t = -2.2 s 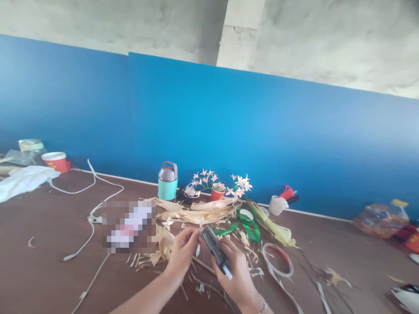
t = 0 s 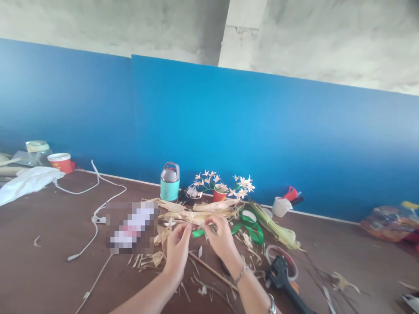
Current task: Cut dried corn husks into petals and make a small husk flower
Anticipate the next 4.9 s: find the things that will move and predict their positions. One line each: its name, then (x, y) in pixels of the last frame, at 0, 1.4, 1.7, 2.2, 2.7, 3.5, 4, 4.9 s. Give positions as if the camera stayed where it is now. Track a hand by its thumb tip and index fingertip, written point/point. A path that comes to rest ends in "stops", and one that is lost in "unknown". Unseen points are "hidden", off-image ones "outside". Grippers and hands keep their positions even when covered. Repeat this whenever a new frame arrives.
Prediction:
left hand: (193, 223)/(194, 231) (197, 227)/(197, 238) (196, 228)/(197, 239) (197, 228)/(197, 240) (198, 230)/(199, 240) stops
right hand: (206, 226)/(204, 229) (208, 221)/(208, 224) (209, 224)/(210, 226) (208, 225)/(200, 223) (207, 225)/(202, 226) (207, 236)/(200, 237) (207, 224)/(205, 227) (207, 225)/(205, 227)

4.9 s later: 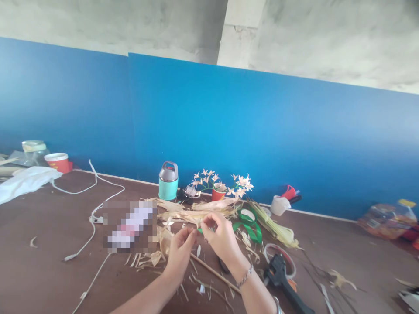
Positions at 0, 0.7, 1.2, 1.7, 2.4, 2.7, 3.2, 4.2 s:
left hand: (198, 229)/(198, 239) (199, 230)/(199, 237) (199, 230)/(199, 238) (199, 230)/(199, 239) (199, 230)/(201, 236) (197, 228)/(199, 230) (197, 230)/(199, 228) (202, 234)/(203, 230)

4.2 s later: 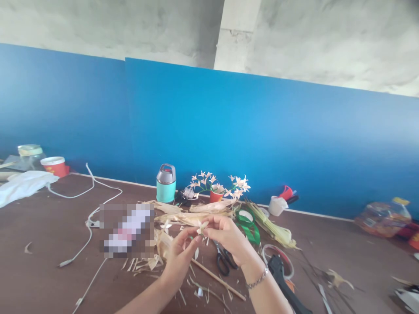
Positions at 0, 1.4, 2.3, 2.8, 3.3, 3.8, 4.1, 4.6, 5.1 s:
black hot glue gun: (278, 276) (278, 276) (282, 273) (220, 251) (214, 250) (214, 251) (214, 251) (215, 251) (217, 256)
left hand: (200, 236)/(200, 232) (200, 234)/(199, 235) (200, 231)/(200, 236) (199, 231)/(198, 238) (199, 232)/(200, 239) (199, 232)/(200, 239) (199, 233)/(200, 240) stops
right hand: (202, 230)/(199, 225) (205, 227)/(202, 220) (293, 289)/(287, 272) (220, 252)/(220, 256) (217, 257)/(214, 257) (221, 262)/(216, 258) (221, 263)/(217, 259) (220, 261)/(215, 255) (224, 262)/(219, 256)

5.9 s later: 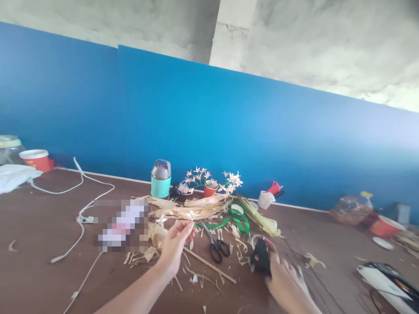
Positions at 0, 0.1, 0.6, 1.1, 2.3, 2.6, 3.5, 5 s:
cut corn husk petal: (191, 245) (191, 245) (193, 230) (194, 217) hidden hidden hidden hidden
right hand: (276, 276)/(270, 259) (270, 268)/(264, 256) (197, 246)/(187, 246) (199, 219)/(194, 220) (200, 220)/(196, 221) stops

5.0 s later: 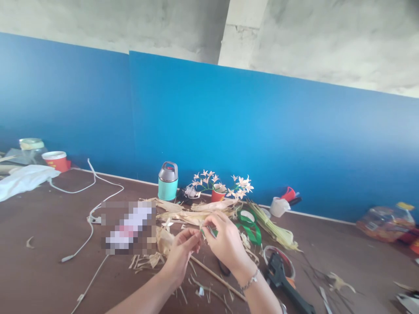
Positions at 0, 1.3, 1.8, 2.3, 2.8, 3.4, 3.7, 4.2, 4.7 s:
small corn husk flower with green stem: (200, 226) (205, 229) (207, 233) (207, 236) (207, 232) (210, 238) (209, 235) (206, 234) (205, 236)
left hand: (202, 232)/(201, 241) (204, 235)/(203, 237) (206, 237)/(203, 239) (206, 239)/(204, 240) (200, 245)/(205, 244) (201, 244)/(205, 248) (196, 236)/(199, 243) (206, 235)/(202, 243) (205, 238)/(202, 242)
right hand: (208, 226)/(206, 229) (203, 240)/(207, 233) (203, 243)/(208, 236) (205, 243)/(209, 238) (206, 240)/(207, 237) (208, 250)/(211, 245) (207, 240)/(211, 239) (207, 235)/(205, 236) (210, 238)/(205, 239)

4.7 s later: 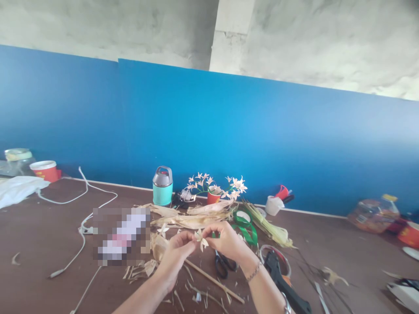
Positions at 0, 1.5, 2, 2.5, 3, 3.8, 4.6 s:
small corn husk flower with green stem: (201, 239) (199, 252) (200, 258) (201, 230) (192, 232) (195, 239) (196, 241)
left hand: (200, 242)/(198, 246) (201, 239)/(196, 249) (204, 245)/(198, 252) (197, 238)/(198, 236) (195, 235)/(193, 235) (195, 240)/(193, 243) (198, 242)/(193, 244)
right hand: (205, 241)/(201, 242) (202, 254)/(199, 253) (206, 259)/(199, 260) (200, 237)/(204, 235) (196, 238)/(198, 234) (198, 238)/(198, 240) (201, 240)/(200, 243)

